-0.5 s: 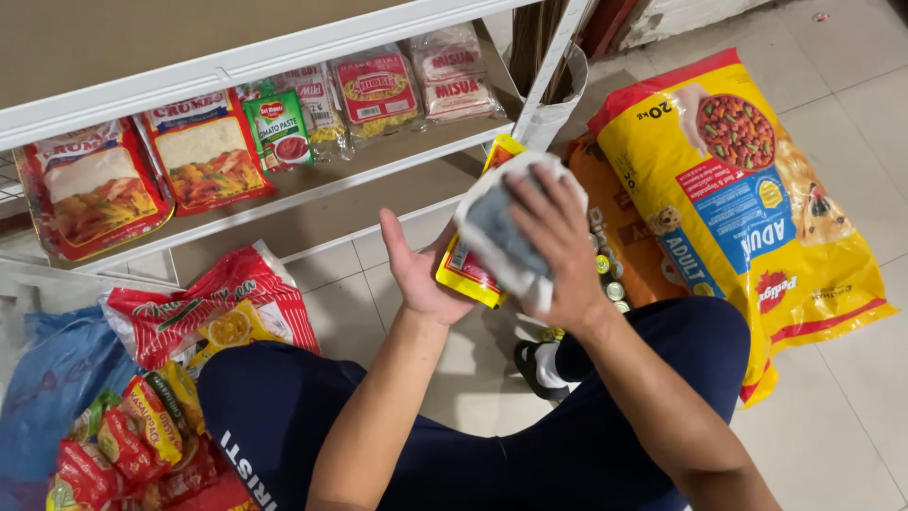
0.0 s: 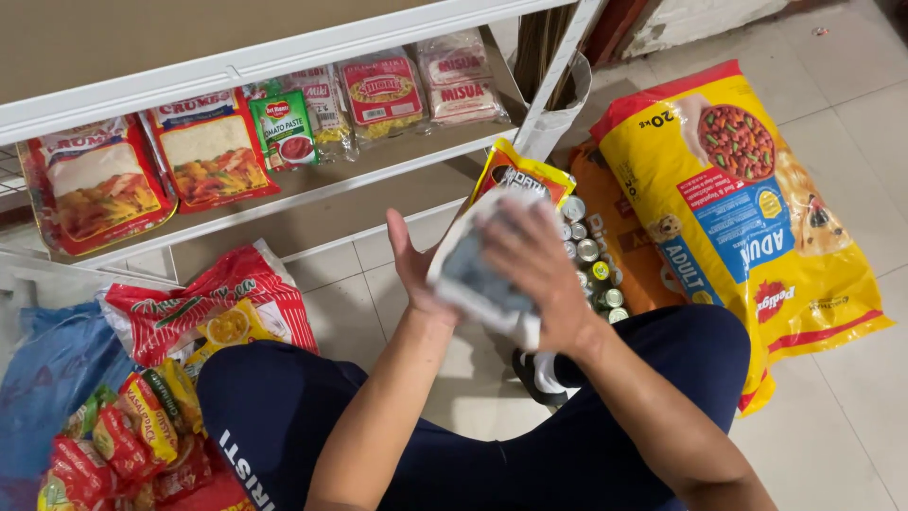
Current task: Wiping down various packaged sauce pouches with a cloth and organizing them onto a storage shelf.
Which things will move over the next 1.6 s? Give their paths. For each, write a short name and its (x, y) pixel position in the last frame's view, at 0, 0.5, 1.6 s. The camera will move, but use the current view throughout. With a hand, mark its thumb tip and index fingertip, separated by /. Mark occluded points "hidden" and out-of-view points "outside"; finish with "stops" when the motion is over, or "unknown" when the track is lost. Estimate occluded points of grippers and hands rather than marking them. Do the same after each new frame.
yellow and red sauce pouch: (508, 210) (504, 250) (559, 221)
grey and white cloth: (487, 264) (499, 226) (623, 198)
left hand: (387, 215)/(493, 204) (411, 223)/(493, 200) (560, 222)/(532, 192)
right hand: (496, 311)/(483, 249) (511, 257)/(500, 206) (654, 185)/(606, 158)

